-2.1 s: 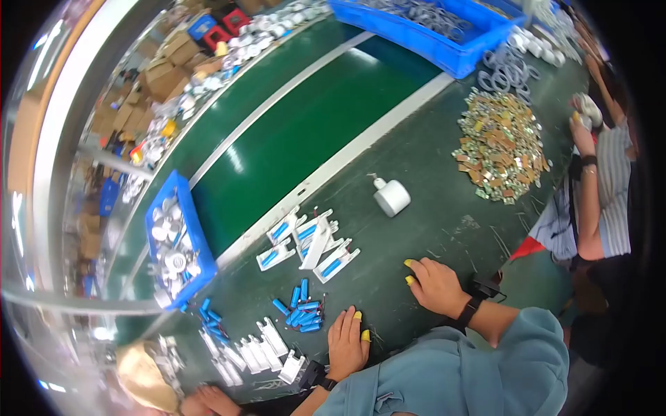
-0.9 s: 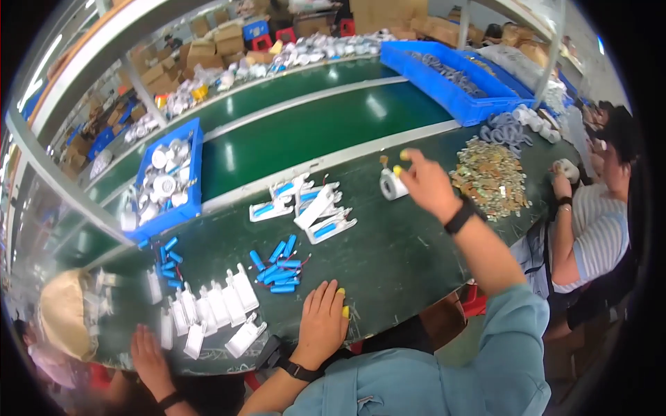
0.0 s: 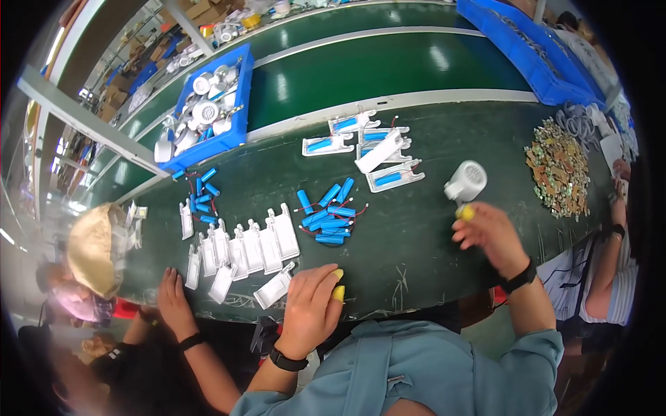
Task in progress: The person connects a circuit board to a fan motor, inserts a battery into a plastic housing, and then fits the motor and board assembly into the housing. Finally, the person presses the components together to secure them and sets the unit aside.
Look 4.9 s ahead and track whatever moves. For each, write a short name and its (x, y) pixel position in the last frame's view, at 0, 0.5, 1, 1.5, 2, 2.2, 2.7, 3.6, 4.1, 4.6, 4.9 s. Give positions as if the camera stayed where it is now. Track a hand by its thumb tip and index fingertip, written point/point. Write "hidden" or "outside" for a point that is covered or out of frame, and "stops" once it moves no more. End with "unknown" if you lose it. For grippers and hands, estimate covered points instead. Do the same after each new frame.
white fan head with circuit board: (467, 181) (448, 226) (437, 234) (435, 233) (434, 234) (436, 235) (436, 236) (437, 236) (434, 239) stops
blue battery with wire: hidden hidden hidden hidden (350, 261) (365, 267) (366, 264) (371, 260) (374, 265) stops
left hand: (335, 293)/(339, 275) (359, 217)/(358, 203) (332, 237)/(343, 221) (302, 223)/(307, 205) (369, 286)/(378, 276) (387, 290)/(390, 279) (394, 292)/(395, 277) (394, 292)/(399, 281) (392, 301)/(404, 289) stops
right hand: (469, 211)/(460, 213) (449, 272)/(436, 270) (414, 280)/(404, 281) (414, 281)/(405, 282) (414, 282)/(404, 284) (416, 284)/(405, 286) (415, 287)/(405, 288) (415, 285)/(405, 291) (418, 287)/(412, 300) (415, 291)/(410, 301) (414, 292)/(410, 302)

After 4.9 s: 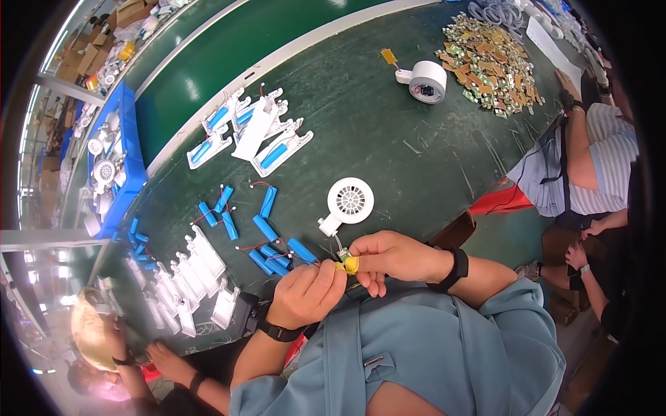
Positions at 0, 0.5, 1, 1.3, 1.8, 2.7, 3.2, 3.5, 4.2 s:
white fan head with circuit board: (350, 201) (345, 204) (346, 205) (344, 201) (354, 187) stops
blue battery with wire: (302, 251) (303, 250) (309, 251) (308, 244) (304, 240) (327, 246) (332, 251) (341, 245) (336, 241)
blue battery with wire: (264, 229) (264, 229) (264, 229) (264, 229) (264, 229) (294, 241) (247, 229) stops
left hand: (331, 279)/(340, 268) (329, 280)/(338, 274) (334, 281)/(342, 272) (332, 273)/(337, 259) (264, 267)/(266, 247) (312, 273)/(312, 263) (309, 281)/(309, 270) (305, 262)/(318, 245) (305, 257)/(309, 244)
right hand: (354, 264)/(354, 275) (354, 266)/(358, 278) (354, 267)/(358, 279) (352, 263)/(354, 273) (365, 249)/(359, 250) (346, 266)/(337, 255) (354, 258)/(347, 251) (357, 265)/(350, 258) (361, 263)/(352, 255)

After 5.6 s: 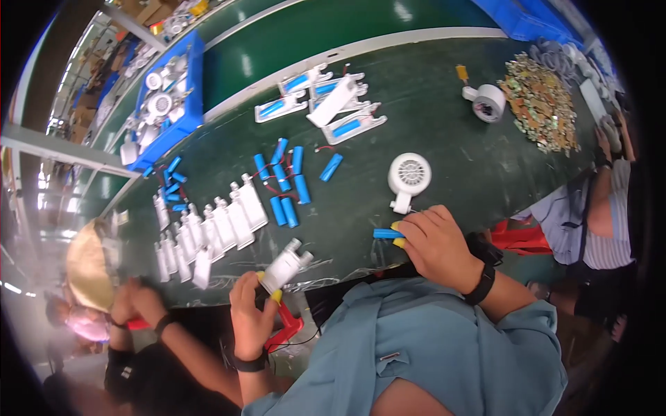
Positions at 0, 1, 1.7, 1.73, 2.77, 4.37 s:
white fan head with circuit board: (409, 175) (409, 175) (403, 177) (404, 177) (398, 180) (135, 203)
blue battery with wire: (388, 234) (379, 257) (372, 256) (372, 255) hidden (122, 225)
white plastic handle housing: (283, 267) (379, 257) (382, 254) (383, 253) (404, 256) (118, 219)
left hand: (273, 297)/(258, 277) (365, 275)/(362, 238) (359, 274)/(358, 241) (359, 274)/(358, 241) (391, 234)/(390, 217) (110, 208)/(115, 204)
right hand: (407, 244)/(399, 229) (410, 259)/(402, 249) (427, 241)/(427, 225) (427, 240)/(426, 225) (426, 240)/(423, 225) (443, 207)/(438, 195)

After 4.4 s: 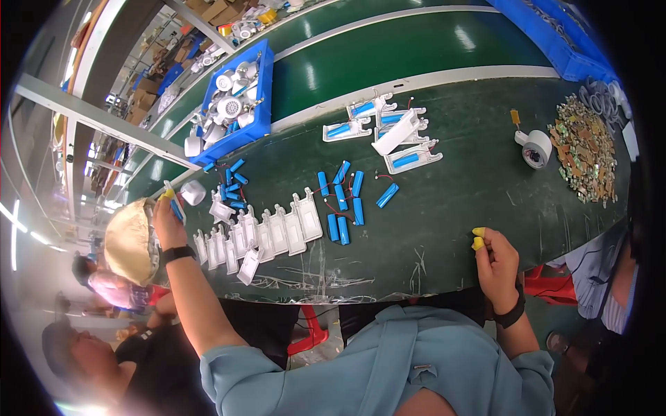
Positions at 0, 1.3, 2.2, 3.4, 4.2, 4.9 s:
white fan head with circuit board: (536, 149) (536, 149) (461, 236) (460, 238) (452, 237) (445, 235)
white housing with blue battery: (410, 159) (420, 242) (414, 273) (420, 274) (423, 270) (419, 267)
left hand: (168, 192)/(173, 189) (405, 263)/(413, 237) (410, 278)/(420, 266) (419, 290)/(426, 277) (408, 289)/(421, 276) (403, 287)/(414, 277)
right hand: (482, 245)/(479, 233) (509, 129)/(513, 127) (451, 283)/(442, 284) (438, 289)/(430, 296) (433, 288)/(419, 291) (422, 288)/(410, 295)

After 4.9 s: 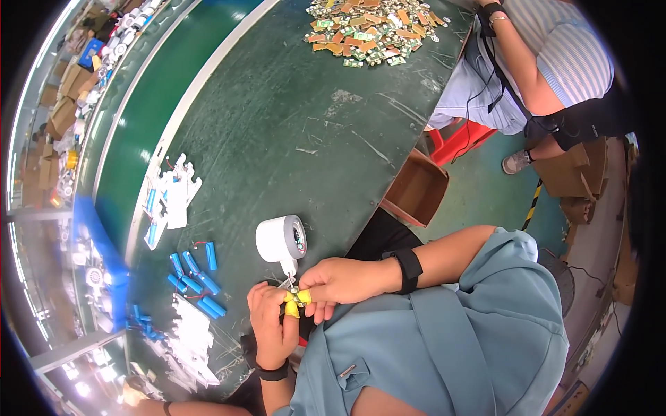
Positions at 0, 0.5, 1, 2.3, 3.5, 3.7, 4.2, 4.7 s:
white fan head with circuit board: (281, 239) (276, 258) (145, 334) hidden hidden hidden hidden hidden
white housing with blue battery: (281, 289) (271, 311) (149, 366) hidden hidden hidden hidden hidden
white housing with blue battery: (177, 202) (177, 202) (177, 202) (177, 202) (283, 269) (282, 267) hidden hidden
left hand: (292, 308)/(289, 296) (265, 320)/(260, 300) (139, 363)/(135, 356) (280, 306)/(271, 291) (287, 280)/(277, 267) (288, 278)/(279, 267) (300, 268)/(293, 261) (306, 253)/(298, 247)
right hand: (304, 297)/(304, 309) (328, 284)/(319, 286) (312, 268)/(309, 269) (312, 282)/(301, 280) (307, 264)/(288, 257) (307, 264)/(293, 260) (316, 250)/(310, 255) (316, 235)/(313, 232)

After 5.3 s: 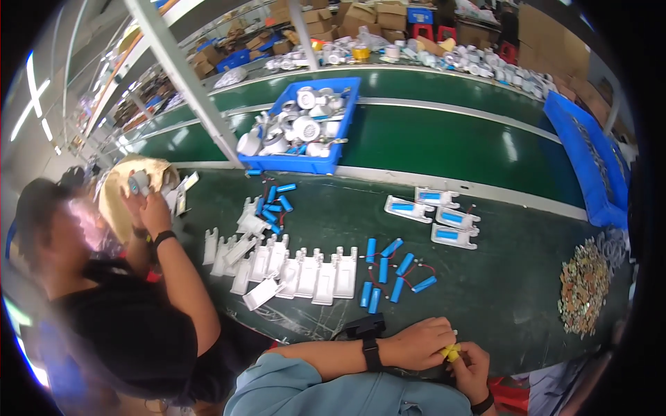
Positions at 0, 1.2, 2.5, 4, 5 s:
white fan head with circuit board: hidden (530, 252) (506, 308) (481, 322) (477, 323)
left hand: (441, 356)/(446, 348) (421, 347)/(432, 339) (428, 345)/(435, 336) (425, 347)/(435, 340) (419, 344)/(430, 338)
right hand: (454, 356)/(453, 352) (453, 348)/(444, 343) (472, 340)/(464, 343) (440, 356)/(434, 350) (432, 354)/(425, 350)

